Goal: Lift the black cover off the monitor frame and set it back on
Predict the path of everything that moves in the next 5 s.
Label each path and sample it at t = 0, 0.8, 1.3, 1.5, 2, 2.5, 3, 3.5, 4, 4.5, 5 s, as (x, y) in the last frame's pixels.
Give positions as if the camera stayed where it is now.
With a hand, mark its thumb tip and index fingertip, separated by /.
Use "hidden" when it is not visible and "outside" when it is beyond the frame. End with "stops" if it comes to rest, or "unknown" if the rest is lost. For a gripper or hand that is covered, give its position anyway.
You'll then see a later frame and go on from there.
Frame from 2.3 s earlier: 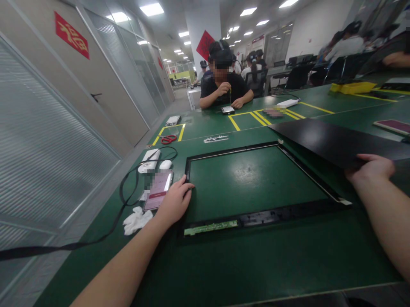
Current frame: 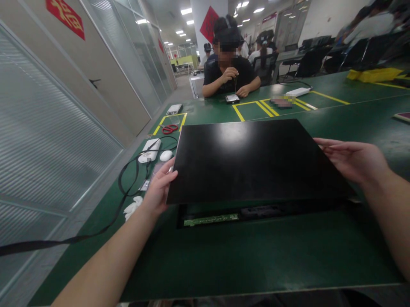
black flat cover panel: (247, 155) (244, 168) (245, 167) (245, 167) (247, 169) (247, 170) (247, 171) (246, 171) (246, 171) (247, 171) (249, 170)
left hand: (181, 173)/(180, 158) (185, 177)/(182, 168) (186, 178)/(184, 169) (187, 177)/(184, 168) (194, 182)/(189, 170) (193, 183)/(188, 171) (193, 183)/(188, 171) (193, 183)/(189, 169) (194, 184)/(190, 168) (193, 181)/(188, 173) (194, 184)/(189, 176)
right hand: (329, 148)/(316, 139) (321, 151)/(314, 145) (320, 151)/(312, 146) (318, 152)/(310, 148) (312, 155)/(308, 151) (306, 159)/(304, 156) (311, 157)/(307, 155) (314, 163)/(304, 160) (311, 163)/(304, 161) stops

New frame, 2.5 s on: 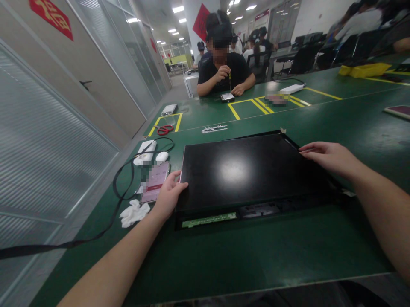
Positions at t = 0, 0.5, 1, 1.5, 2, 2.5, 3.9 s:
right hand: (301, 155)/(300, 152) (306, 153)/(302, 151) (309, 159)/(299, 156) stops

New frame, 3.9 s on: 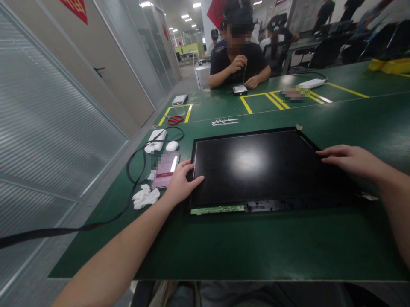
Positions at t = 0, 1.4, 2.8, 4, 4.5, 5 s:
left hand: (202, 176)/(197, 168) (205, 204)/(214, 192) (194, 177)/(196, 166) (190, 179)/(198, 169) stops

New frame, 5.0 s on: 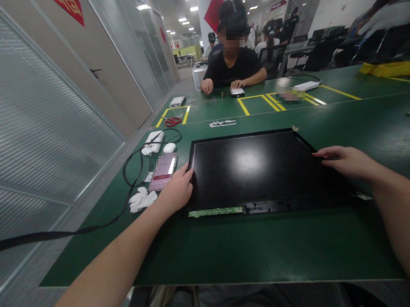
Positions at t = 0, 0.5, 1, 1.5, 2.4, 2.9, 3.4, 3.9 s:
left hand: (188, 182)/(195, 170) (189, 182)/(193, 171) (189, 181)/(194, 171) (187, 181)/(195, 168) (193, 169)/(186, 159) (192, 165)/(197, 158) (197, 170)/(195, 155) (196, 169)/(195, 155)
right hand: (322, 162)/(313, 158) (321, 162)/(313, 159) (318, 162)/(313, 158) (321, 161)/(315, 158) (323, 162)/(314, 158) (322, 161)/(312, 158) (321, 160)/(311, 157) (327, 142)/(321, 140)

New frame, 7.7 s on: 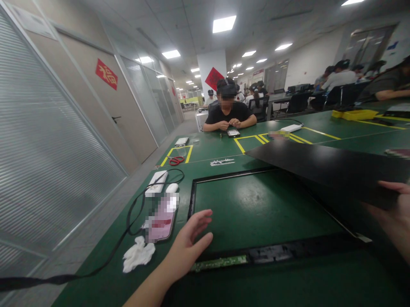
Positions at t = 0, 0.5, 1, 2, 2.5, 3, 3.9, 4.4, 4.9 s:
black flat cover panel: (324, 164) (269, 188) (260, 197) (247, 196) (243, 199) stops
left hand: (210, 234)/(211, 213) (186, 214)/(190, 200) (184, 230)/(192, 197) (182, 230)/(184, 195) (178, 228)/(180, 198) (181, 231)/(182, 198) (181, 231)/(182, 201) stops
right hand: (376, 187)/(381, 180) (337, 191)/(328, 176) (321, 195)/(311, 179) (320, 190)/(316, 179) (319, 190)/(313, 181) (320, 189)/(314, 182) (323, 189)/(316, 182) (321, 188)/(314, 182) (319, 188)/(312, 183)

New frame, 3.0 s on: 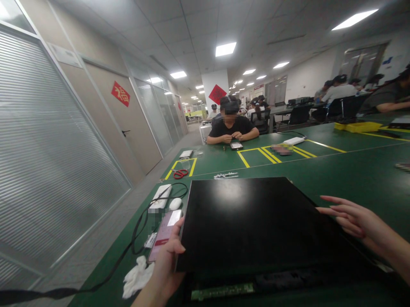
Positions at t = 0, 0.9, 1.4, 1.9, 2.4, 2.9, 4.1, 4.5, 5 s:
black flat cover panel: (250, 216) (251, 217) (250, 218) (249, 219) (254, 220) stops
left hand: (185, 252)/(186, 214) (185, 252)/(186, 217) (184, 251)/(187, 218) (184, 251)/(186, 221) (190, 253)/(192, 222) (194, 252)/(192, 223) (197, 249)/(196, 221) (198, 249)/(196, 221) (202, 241)/(197, 222)

